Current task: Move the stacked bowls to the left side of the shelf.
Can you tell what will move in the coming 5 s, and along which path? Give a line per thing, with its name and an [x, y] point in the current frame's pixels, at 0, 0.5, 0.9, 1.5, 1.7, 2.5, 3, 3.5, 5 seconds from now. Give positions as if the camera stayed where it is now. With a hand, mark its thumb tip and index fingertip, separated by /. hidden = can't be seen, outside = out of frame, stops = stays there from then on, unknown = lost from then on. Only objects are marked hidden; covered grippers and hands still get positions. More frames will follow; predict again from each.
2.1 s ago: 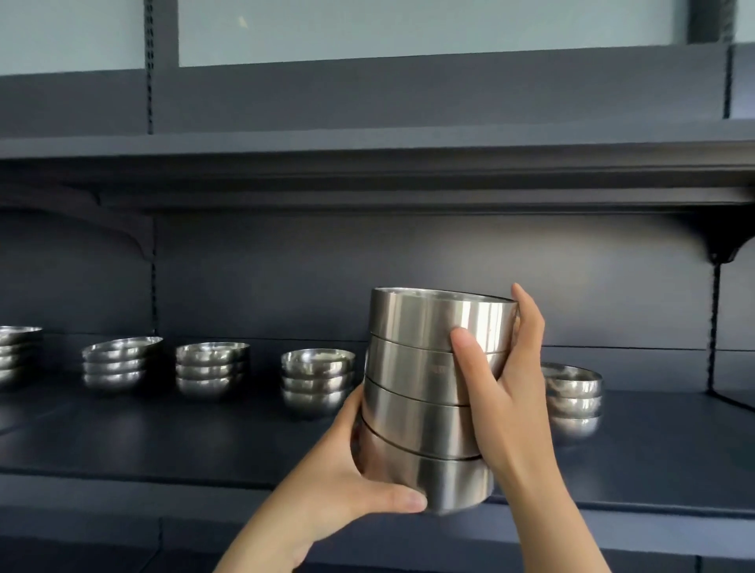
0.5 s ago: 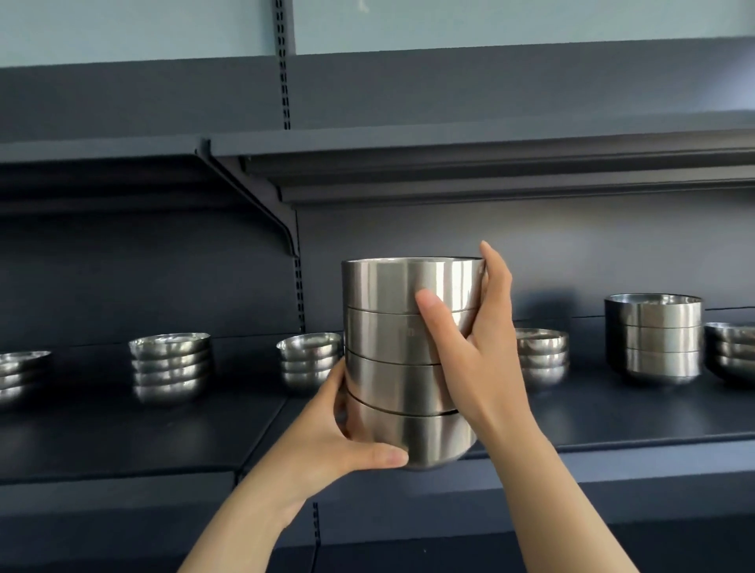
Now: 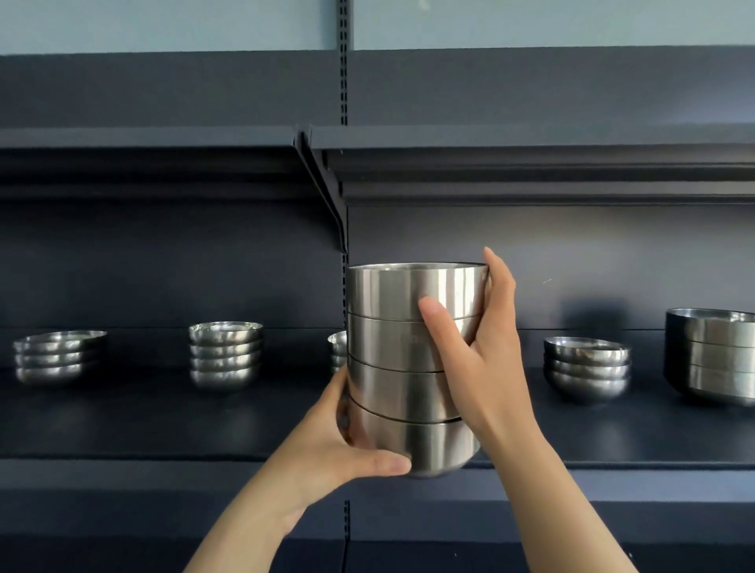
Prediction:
stack of four straight-sided steel bowls: [415, 367] [330, 363] [225, 363] [141, 352] [118, 349] outside outside outside outside
left hand: [414, 482]/[379, 357] [324, 462]/[306, 355] [195, 456]/[216, 356] [106, 435]/[140, 344] [81, 429]/[120, 342] outside outside outside outside
right hand: [428, 303]/[484, 242] [323, 305]/[387, 249] [199, 309]/[283, 259] [94, 300]/[186, 255] [69, 296]/[160, 253] outside outside outside outside

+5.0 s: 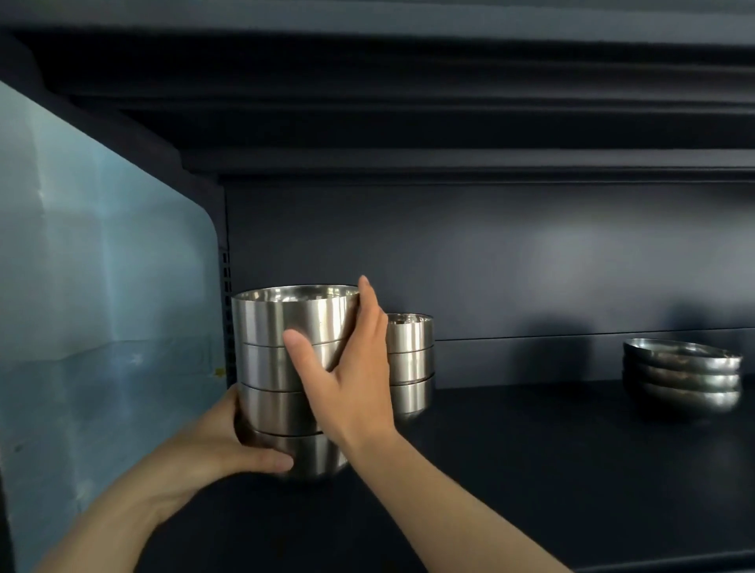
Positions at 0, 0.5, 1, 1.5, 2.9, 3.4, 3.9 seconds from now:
stack of four straight-sided steel bowls: [297, 380] [290, 365] [294, 355] stops
left hand: [289, 489]/[289, 383] [280, 431]/[286, 373] [279, 418]/[269, 359] [286, 416]/[274, 355] [414, 401]/[361, 352] [414, 402]/[363, 352] [443, 413]/[417, 380]
right hand: [278, 334]/[358, 267] [271, 326]/[333, 280] [285, 345]/[326, 294] [288, 346]/[328, 296] [409, 362]/[438, 313] [409, 362]/[441, 314] [477, 370]/[485, 331]

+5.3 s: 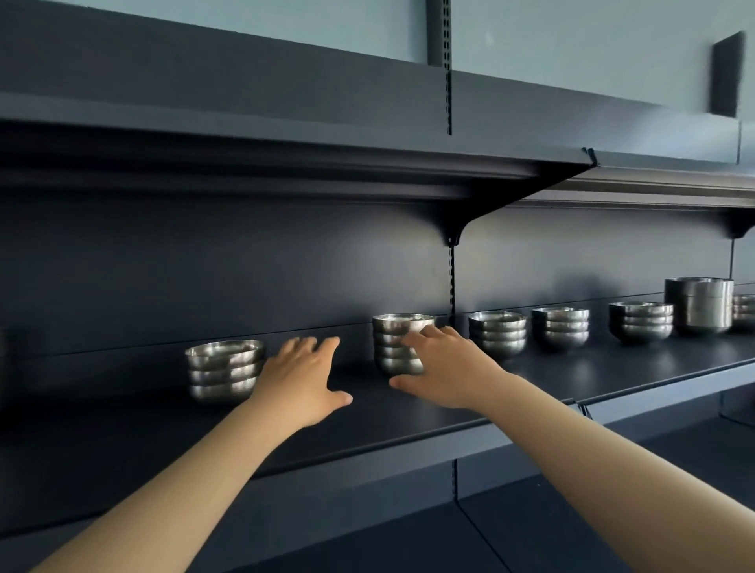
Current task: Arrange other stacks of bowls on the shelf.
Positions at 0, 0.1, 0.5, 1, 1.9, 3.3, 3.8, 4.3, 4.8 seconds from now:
left hand: [355, 388]/[338, 325] [372, 391]/[352, 330] [424, 387]/[393, 333] [448, 378]/[420, 329] [589, 362]/[550, 324] [743, 341]/[704, 312] [754, 335]/[717, 306] [752, 326]/[706, 303] [740, 326]/[682, 305]
right hand: [388, 378]/[398, 338] [400, 380]/[409, 340] [444, 374]/[440, 335] [472, 370]/[468, 336] [611, 354]/[586, 317] outside/[732, 305] outside/[751, 298] outside/[751, 273] [734, 280]/[721, 264]

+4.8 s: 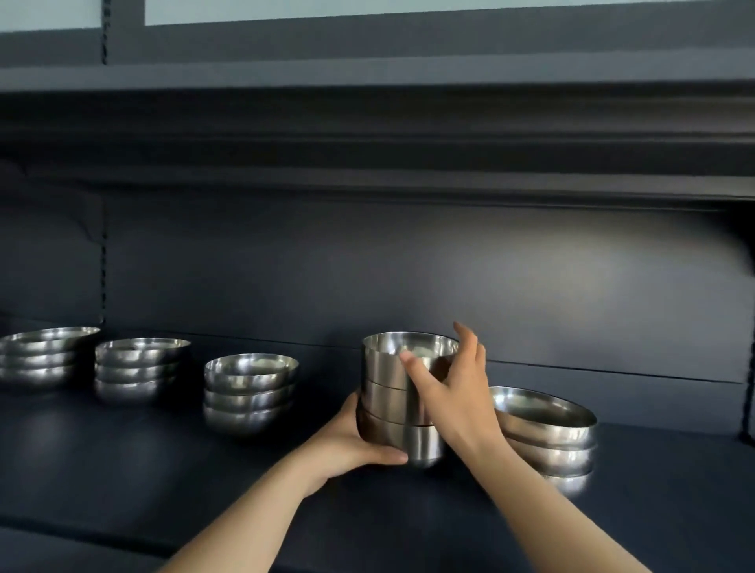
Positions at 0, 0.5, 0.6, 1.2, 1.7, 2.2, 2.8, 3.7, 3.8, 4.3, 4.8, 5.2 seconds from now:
stack of three straight-sided steel bowls: [408, 397] [404, 396] [404, 396] [396, 387] [311, 382] [166, 381] [50, 366] outside outside outside outside outside
left hand: [412, 462]/[382, 385] [411, 466]/[375, 384] [412, 464]/[377, 384] [406, 465]/[374, 384] [290, 473]/[273, 370] [102, 482]/[144, 372] outside/[25, 358] outside outside outside outside outside
right hand: [403, 351]/[452, 315] [389, 373]/[449, 326] [389, 374]/[449, 325] [373, 379]/[440, 313] [236, 367]/[352, 294] [41, 357]/[186, 282] outside/[61, 269] outside outside outside outside outside

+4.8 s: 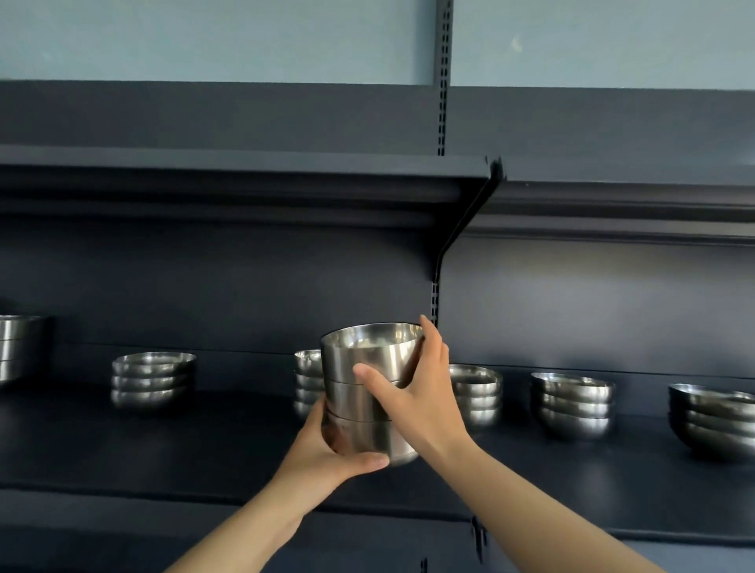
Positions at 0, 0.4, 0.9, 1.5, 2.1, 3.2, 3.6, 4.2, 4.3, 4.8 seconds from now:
stack of three straight-sided steel bowls: [373, 393] [261, 385] [148, 387] [53, 393] outside [73, 355] stops
left hand: [388, 461]/[353, 395] [257, 458]/[246, 385] [132, 457]/[148, 389] [35, 457]/[47, 390] outside/[9, 349] [54, 388]/[58, 352] [54, 389]/[59, 353] [59, 377]/[67, 352] [78, 384]/[86, 358] [151, 396]/[156, 368]
right hand: [354, 368]/[420, 308] [224, 360]/[314, 304] [95, 358]/[206, 304] outside/[115, 306] outside/[42, 288] [41, 344]/[109, 315] [45, 351]/[100, 320] outside/[27, 333] [32, 375]/[59, 333] [161, 381]/[186, 346]

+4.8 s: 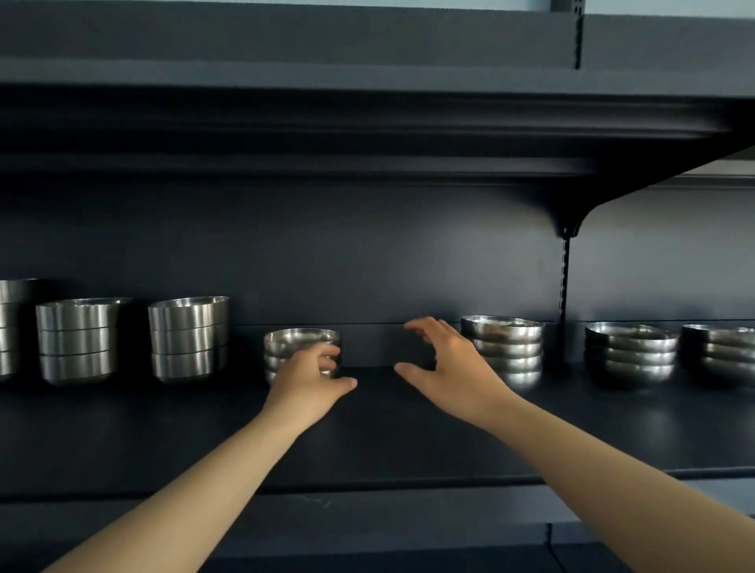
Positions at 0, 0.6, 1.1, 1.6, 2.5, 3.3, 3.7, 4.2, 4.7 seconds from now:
stack of four rounded steel bowls: [505, 352] [505, 352] [496, 355] [497, 357] [481, 326] [158, 377] [158, 377] [162, 372] [162, 372]
left hand: [355, 378]/[341, 348] [474, 381]/[442, 341] [514, 392]/[475, 352] [519, 398]/[475, 350] [500, 369]/[453, 318] [147, 434]/[140, 363] [144, 434]/[149, 368] [160, 384]/[127, 326] [305, 365]/[270, 301]
right hand: [393, 361]/[400, 320] [511, 330]/[525, 290] [529, 338]/[541, 303] [517, 343]/[527, 315] [517, 319]/[507, 285] [135, 364]/[207, 319] [137, 373]/[199, 327] [219, 334]/[258, 275] [302, 313]/[326, 274]

